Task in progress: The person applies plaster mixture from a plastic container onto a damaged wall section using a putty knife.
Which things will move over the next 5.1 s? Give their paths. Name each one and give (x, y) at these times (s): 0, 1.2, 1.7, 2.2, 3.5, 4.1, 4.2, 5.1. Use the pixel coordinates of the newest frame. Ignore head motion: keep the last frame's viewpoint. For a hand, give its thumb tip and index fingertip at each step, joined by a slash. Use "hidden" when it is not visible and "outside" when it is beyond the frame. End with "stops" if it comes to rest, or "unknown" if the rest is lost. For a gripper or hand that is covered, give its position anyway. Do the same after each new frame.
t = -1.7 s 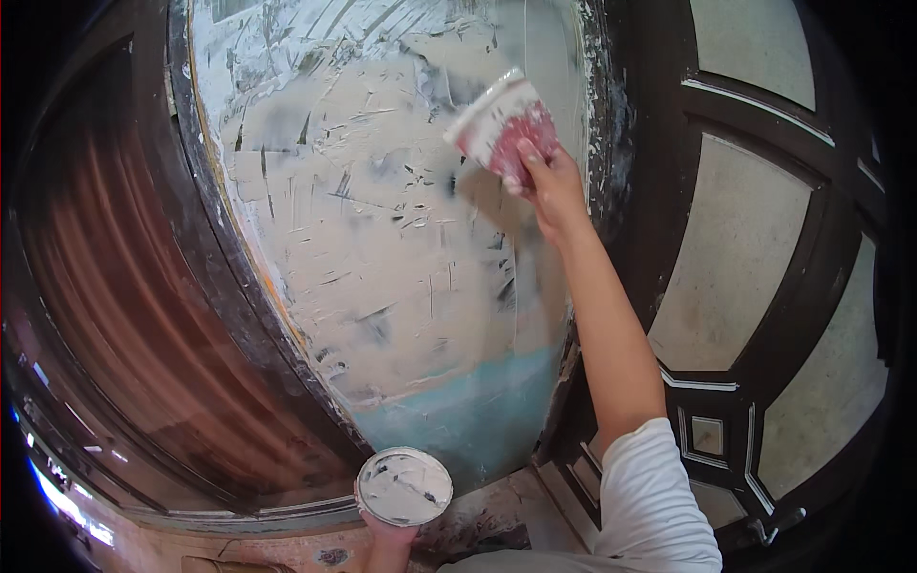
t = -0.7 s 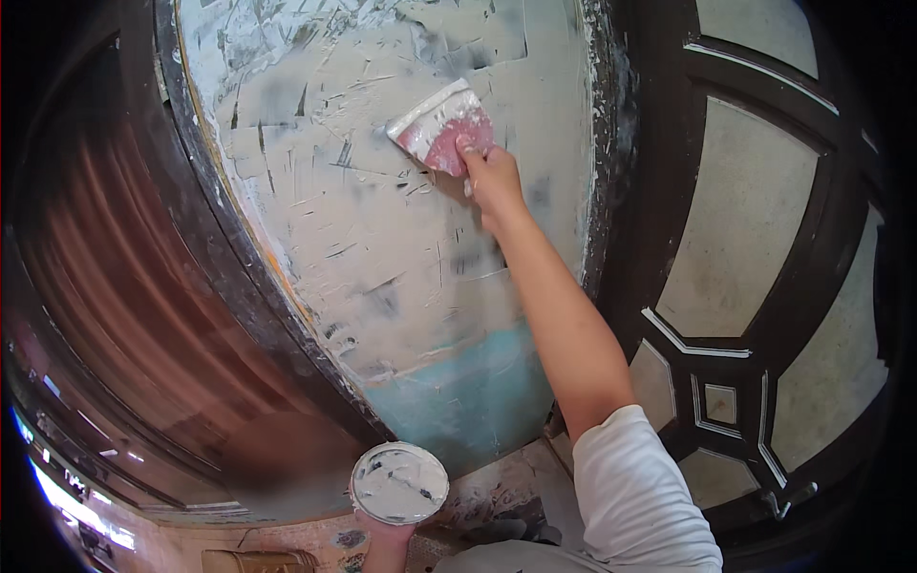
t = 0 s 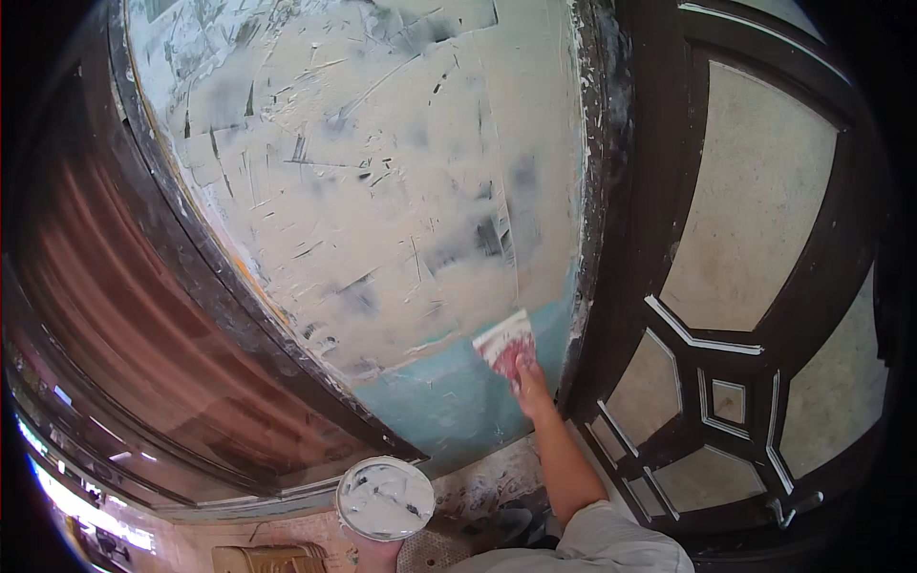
red putty knife: (507, 345) (497, 358) (466, 84) (457, 289) outside outside outside (412, 397)
round plastic plaster container: (385, 500) (416, 493) (431, 482) (440, 477) (394, 473) (411, 461) (409, 461) (362, 461)
left hand: (341, 494)/(366, 471) (369, 492)/(395, 467) (386, 486)/(410, 457) (397, 482)/(417, 453) (350, 483)/(371, 451) (365, 473)/(388, 438) (362, 474)/(384, 438) (313, 461)/(342, 429)
right hand: (521, 350)/(513, 350) (517, 349)/(518, 340) (483, 67)/(484, 55) (482, 263)/(483, 257) outside outside outside (451, 399)/(438, 395)

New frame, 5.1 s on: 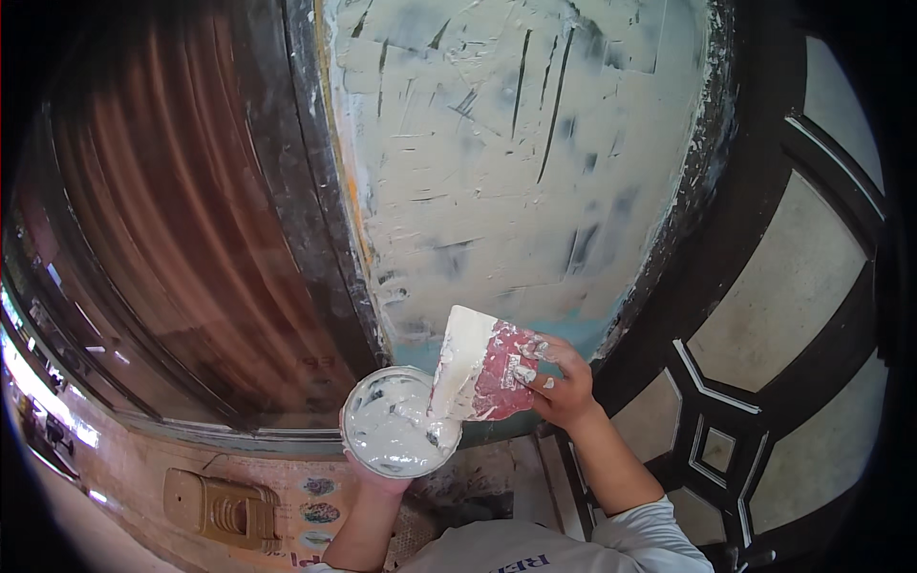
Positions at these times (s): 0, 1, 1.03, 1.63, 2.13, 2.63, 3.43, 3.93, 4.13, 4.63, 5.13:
red putty knife: (484, 368) (613, 65) (609, 62) (601, 52) (615, 49) (504, 343) (557, 185) (599, 96) (590, 93) (582, 75) (586, 136)
round plastic plaster container: (400, 423) (420, 425) (421, 424) (415, 420) (412, 422) (407, 390) (397, 418) (403, 421) (406, 417) (405, 422) (406, 426)
left hand: (346, 412)/(387, 385) (372, 418)/(402, 389) (372, 419)/(403, 389) (364, 415)/(397, 389) (364, 415)/(395, 389) (348, 390)/(382, 356) (349, 414)/(378, 385) (354, 418)/(382, 389) (356, 416)/(384, 388) (355, 421)/(385, 392) (358, 424)/(387, 395)
right hand: (518, 378)/(516, 371) (639, 64)/(645, 49) (637, 62)/(643, 47) (626, 58)/(633, 40) (640, 53)/(646, 38) (534, 340)/(530, 319) (586, 193)/(586, 181) (617, 94)/(616, 100) (612, 91)/(616, 97) (611, 76)/(608, 80) (606, 132)/(612, 136)

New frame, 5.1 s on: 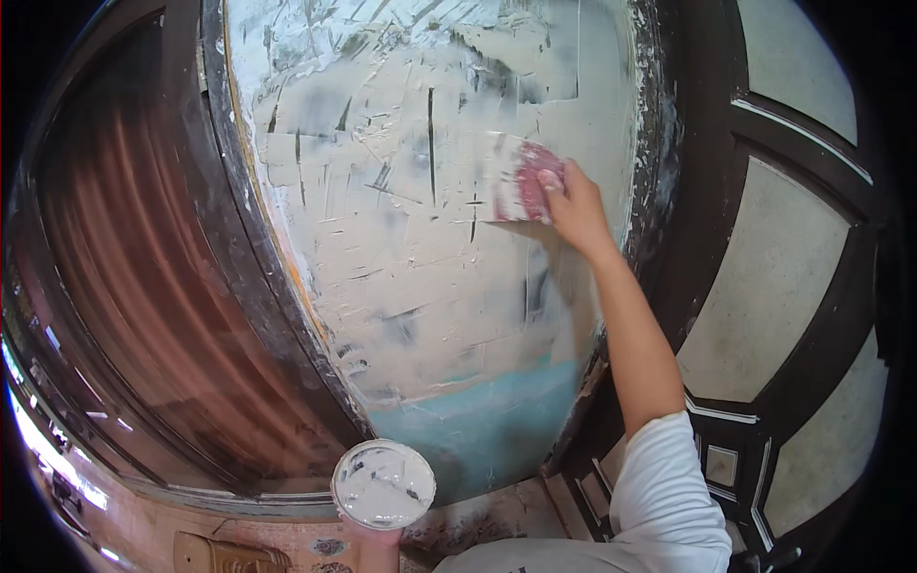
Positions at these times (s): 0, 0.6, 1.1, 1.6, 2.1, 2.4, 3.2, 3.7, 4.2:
red putty knife: (521, 180) (497, 229) (551, 219) (499, 177) (459, 127) (474, 117) (493, 156) (526, 162) (562, 236)
round plastic plaster container: (384, 486) (398, 487) (403, 489) (399, 496) (397, 491) (393, 493) (376, 506) (389, 499) (403, 492)
left hand: (338, 486)/(363, 458) (353, 485)/(379, 460) (361, 488)/(386, 462) (355, 496)/(379, 469) (351, 489)/(376, 462) (345, 491)/(370, 465) (329, 506)/(354, 480) unknown
right hand: (541, 173)/(550, 175) (524, 224)/(533, 226) (563, 214)/(565, 214) (512, 166)/(519, 171) (497, 118)/(502, 124) (506, 113)/(509, 116) (509, 147)/(510, 150) (551, 158)/(544, 163) (589, 238)/(580, 233)

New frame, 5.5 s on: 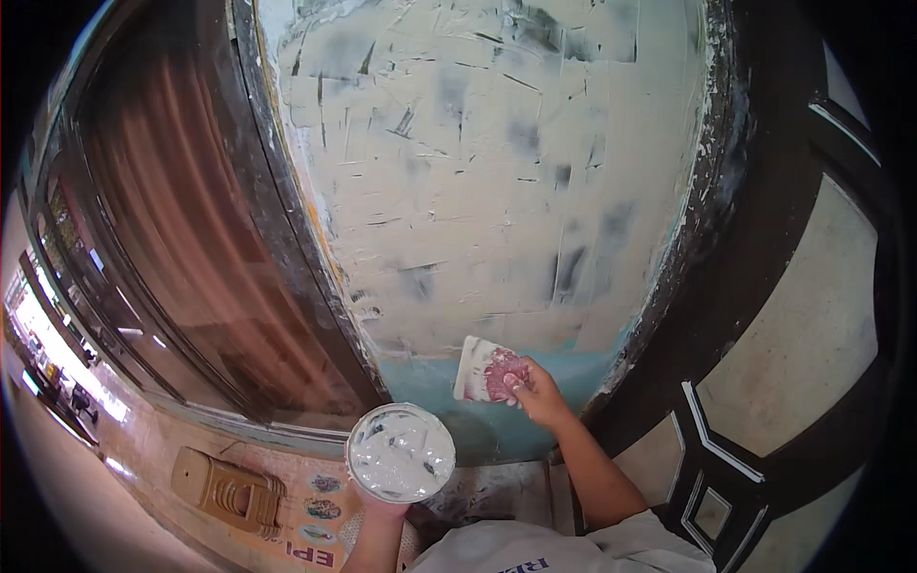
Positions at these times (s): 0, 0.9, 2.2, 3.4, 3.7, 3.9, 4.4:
red putty knife: (491, 372) (419, 133) (531, 88) (399, 110) outside (409, 26) outside
round plastic plaster container: (400, 453) (358, 439) (405, 425) (375, 436) (369, 432) (362, 430) (355, 429)
left hand: (350, 448)/(380, 423) (316, 430)/(348, 408) (360, 413)/(394, 392) (329, 427)/(363, 405) (324, 422)/(355, 402) (320, 421)/(347, 402) (314, 418)/(344, 401)
right hand: (511, 374)/(509, 363) (465, 90)/(468, 71) (562, 59)/(569, 49) (432, 69)/(441, 46) outside (425, 3)/outside outside

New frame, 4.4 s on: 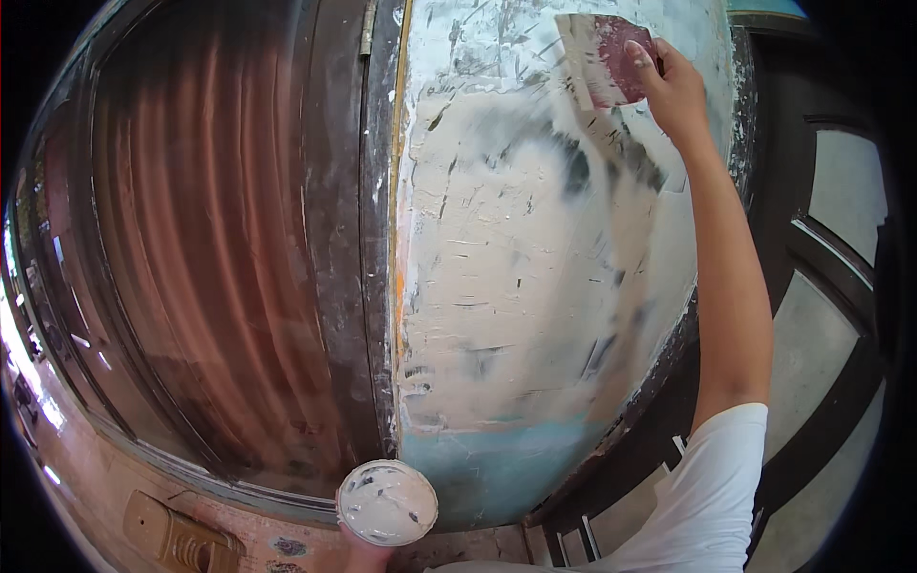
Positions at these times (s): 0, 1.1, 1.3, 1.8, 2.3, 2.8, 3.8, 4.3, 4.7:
red putty knife: (606, 60) (535, 421) (548, 442) (550, 414) (608, 233) (608, 208) (496, 296) (588, 120) (523, 168)
round plastic plaster container: (387, 503) (387, 514) (400, 519) (423, 525) (416, 529) (425, 521) (442, 505) (405, 516) (401, 509)
left hand: (339, 493)/(373, 475) (339, 499)/(378, 485) (353, 503)/(387, 490) (377, 511)/(410, 495) (369, 518)/(400, 499) unknown
right hand: (621, 48)/(624, 45) (566, 441)/(566, 419) (569, 447)/(571, 433) (576, 417)/(576, 401) (634, 231)/(636, 219) (634, 210)/(637, 198) (544, 275)/(535, 260) (608, 117)/(599, 97) (567, 164)/(559, 149)

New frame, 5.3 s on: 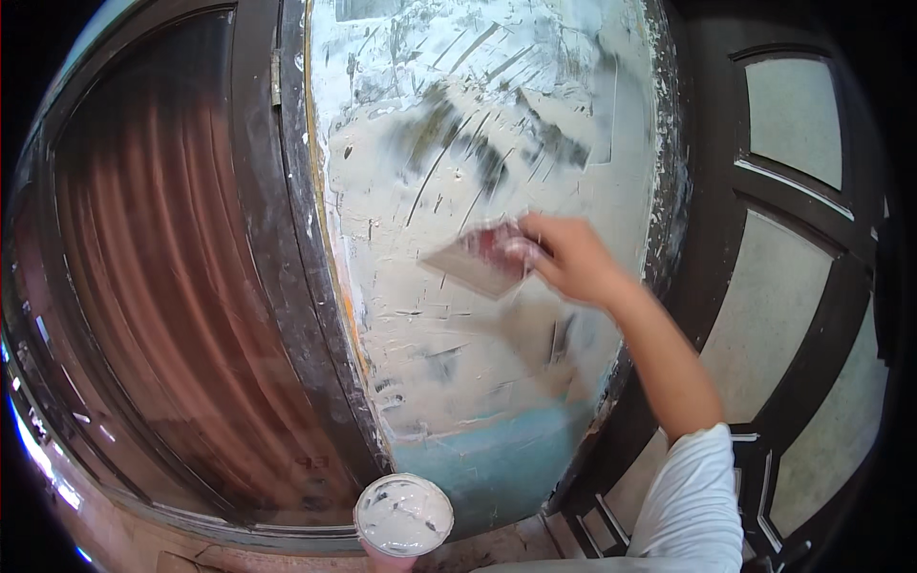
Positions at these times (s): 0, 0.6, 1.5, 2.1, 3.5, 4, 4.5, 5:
red putty knife: (480, 258) (492, 482) (569, 486) (492, 463) (504, 179) (490, 177) (494, 178) (494, 185)
round plastic plaster container: (403, 516) (432, 503) (520, 545) (435, 489) (435, 470) stops
left hand: (354, 515)/(384, 492) (388, 494)/(421, 470) (471, 552)/(496, 522) (397, 494)/(416, 465) (389, 471)/(416, 443) unknown
right hand: (520, 249)/(524, 237) (509, 467)/(493, 461) (594, 485)/(585, 468) (521, 458)/(502, 447) (530, 186)/(528, 152) (520, 198)/(508, 155) (519, 198)/(509, 157) (527, 201)/(519, 168)

